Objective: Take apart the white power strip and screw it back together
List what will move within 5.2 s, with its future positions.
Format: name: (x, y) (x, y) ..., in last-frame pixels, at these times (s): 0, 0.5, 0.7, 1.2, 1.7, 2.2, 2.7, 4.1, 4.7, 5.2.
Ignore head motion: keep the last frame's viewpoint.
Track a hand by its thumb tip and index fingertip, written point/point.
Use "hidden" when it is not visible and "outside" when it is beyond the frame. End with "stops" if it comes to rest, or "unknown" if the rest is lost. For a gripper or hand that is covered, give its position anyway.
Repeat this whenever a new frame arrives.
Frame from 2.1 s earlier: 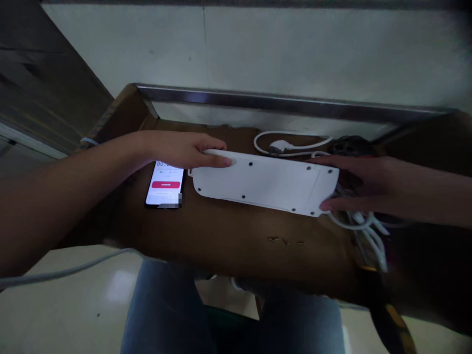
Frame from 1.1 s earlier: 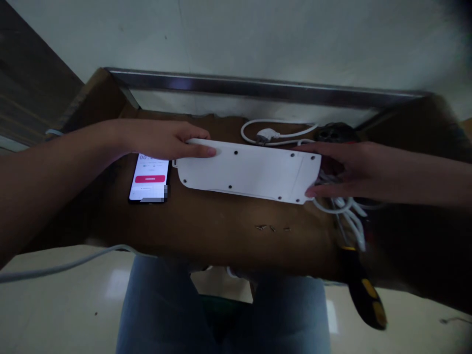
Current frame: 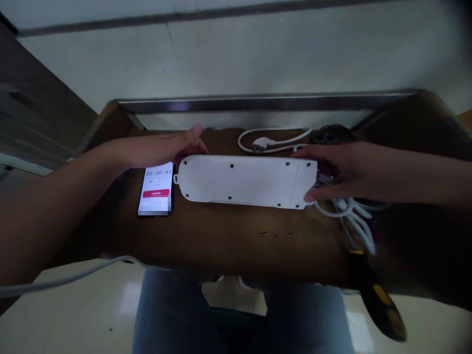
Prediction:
white power strip: (247, 181) (243, 189) (243, 191) (247, 189) (247, 188) (242, 188) (245, 187) (246, 187) (252, 172) (253, 169)
left hand: (207, 128)/(208, 162) (212, 205)/(226, 172) (212, 215)/(225, 177) (214, 211)/(235, 171) (216, 213)/(234, 169) (199, 212)/(214, 168) (197, 207)/(205, 172) (198, 206)/(209, 170) (196, 162)/(200, 164) (202, 151)/(202, 160)
right hand: (300, 194)/(292, 163) (303, 189)/(293, 173) (315, 195)/(290, 176) (290, 222)/(272, 155) (290, 215)/(271, 166) (287, 212)/(271, 163) (289, 211)/(273, 165) (288, 214)/(272, 165) (306, 181)/(290, 164) unknown

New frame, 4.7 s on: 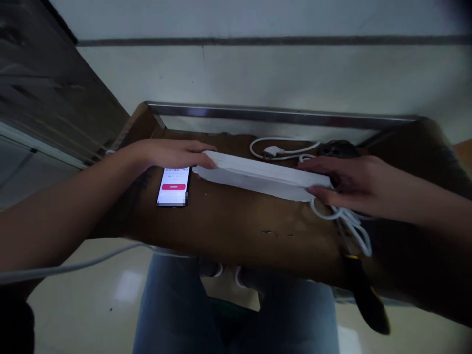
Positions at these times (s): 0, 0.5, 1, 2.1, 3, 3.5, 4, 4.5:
white power strip: (262, 176) (263, 174) hidden (264, 170) (259, 168) (267, 176) (251, 184) (251, 186)
left hand: (214, 163)/(215, 165) (221, 154)/(217, 161) (192, 191)/(184, 185) (214, 196)/(214, 202) (260, 224)/(266, 227) (250, 187)/(255, 158) (225, 201)/(234, 163) (216, 202)/(228, 162)

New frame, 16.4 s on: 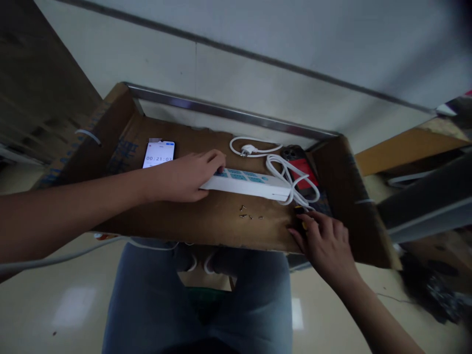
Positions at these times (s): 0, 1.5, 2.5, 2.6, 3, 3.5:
white power strip: (242, 183) (231, 179) (232, 173) (230, 175) stops
black and yellow screwdriver: (305, 220) (304, 220) (304, 220) (304, 220) (303, 223) (336, 242)
left hand: (203, 187)/(218, 176) (215, 193)/(226, 157) (225, 147)/(206, 156) (225, 144)/(207, 155) (225, 151)/(213, 151) (216, 166)/(217, 144)
right hand: (290, 228)/(303, 215) (249, 201)/(247, 166) (296, 169)/(295, 165) (302, 202)/(307, 193) (296, 234)/(310, 227) (330, 251)/(343, 244)

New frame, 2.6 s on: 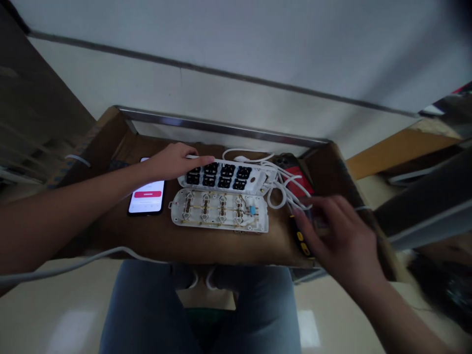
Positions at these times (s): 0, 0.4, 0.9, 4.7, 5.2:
black and yellow screwdriver: (299, 232) (302, 234) (337, 254) (309, 145) (307, 143)
left hand: (216, 159)/(199, 169) (215, 166)/(205, 165) (208, 181)/(209, 158) (203, 163)/(205, 158) (203, 163)/(204, 159)
right hand: (295, 215)/(301, 204) (295, 246)/(309, 237) (332, 264)/(346, 255) (325, 131)/(318, 133) unknown

